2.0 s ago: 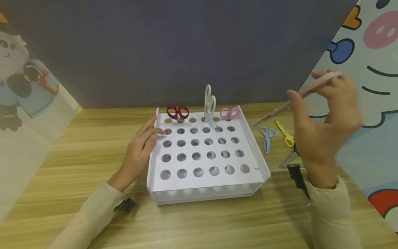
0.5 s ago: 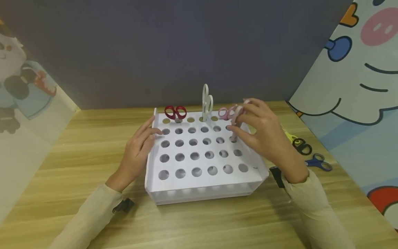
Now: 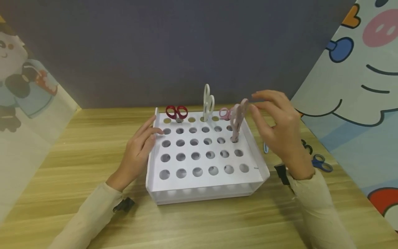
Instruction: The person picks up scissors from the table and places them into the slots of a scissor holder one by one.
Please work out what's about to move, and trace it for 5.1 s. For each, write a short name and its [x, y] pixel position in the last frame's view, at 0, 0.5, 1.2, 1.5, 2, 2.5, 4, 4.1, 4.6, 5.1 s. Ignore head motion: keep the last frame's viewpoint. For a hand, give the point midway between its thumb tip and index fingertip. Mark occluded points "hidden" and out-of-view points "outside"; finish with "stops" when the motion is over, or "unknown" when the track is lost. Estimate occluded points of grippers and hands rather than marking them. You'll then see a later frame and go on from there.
light blue scissors: [266, 146] [266, 146] [266, 139] [266, 139] [266, 141] [268, 144] [263, 138] [263, 136] [259, 132] [257, 126]
right hand: [255, 107] [260, 102] [263, 127] [264, 130] [265, 136] [262, 137] [256, 126] [256, 125] [254, 121] [253, 119]

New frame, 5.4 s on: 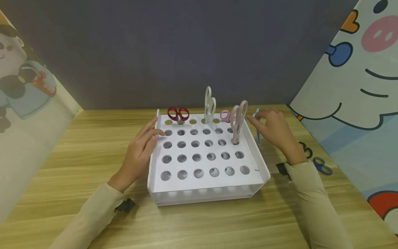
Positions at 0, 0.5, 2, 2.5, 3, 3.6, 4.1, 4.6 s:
light blue scissors: [258, 126] [257, 120] [270, 105] [244, 125] [217, 129] [215, 128] [208, 138] [209, 139]
right hand: [254, 119] [254, 118] [262, 114] [252, 136] [222, 136] [221, 136] [216, 144] [221, 144]

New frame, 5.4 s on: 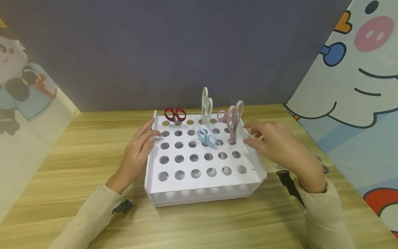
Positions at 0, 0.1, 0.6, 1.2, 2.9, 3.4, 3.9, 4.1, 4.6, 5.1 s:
black scissors: [288, 156] [288, 156] [288, 156] [288, 156] [288, 156] [288, 156] [283, 159] [280, 157] [270, 142] [263, 139]
right hand: [247, 135] [251, 131] [262, 126] [278, 128] [287, 137] [286, 141] [288, 145] [286, 145] [276, 133] [270, 128]

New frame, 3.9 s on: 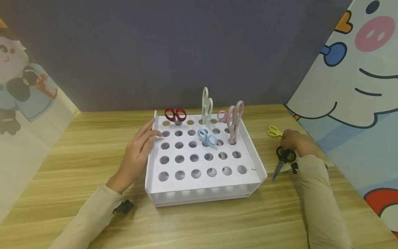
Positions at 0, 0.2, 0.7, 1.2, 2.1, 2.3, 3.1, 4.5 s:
black scissors: [284, 160] [281, 158] [271, 142] [266, 139] [263, 131] [262, 128] [268, 119] [219, 128]
right hand: [288, 145] [287, 145] [276, 133] [270, 128] [267, 121] [267, 117] [275, 105] [236, 111]

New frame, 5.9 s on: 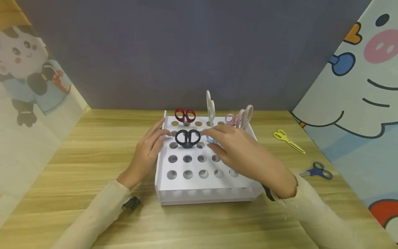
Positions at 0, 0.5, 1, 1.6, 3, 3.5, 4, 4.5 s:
yellow scissors: [287, 140] [287, 140] [287, 140] [279, 135] [271, 144] [274, 139] [275, 133] [282, 127]
right hand: [205, 140] [240, 141] [271, 113] [280, 124] [269, 137] [272, 130] [276, 125] [286, 122]

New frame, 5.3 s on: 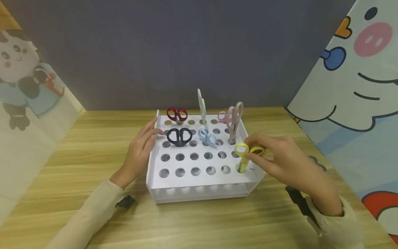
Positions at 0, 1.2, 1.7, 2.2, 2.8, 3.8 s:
yellow scissors: [246, 156] [243, 165] stops
dark blue and gray scissors: [317, 164] [317, 164] [317, 164] [305, 168] [291, 170] [275, 148]
right hand: [249, 155] [274, 141] [302, 148] [310, 162] [294, 166] [282, 143]

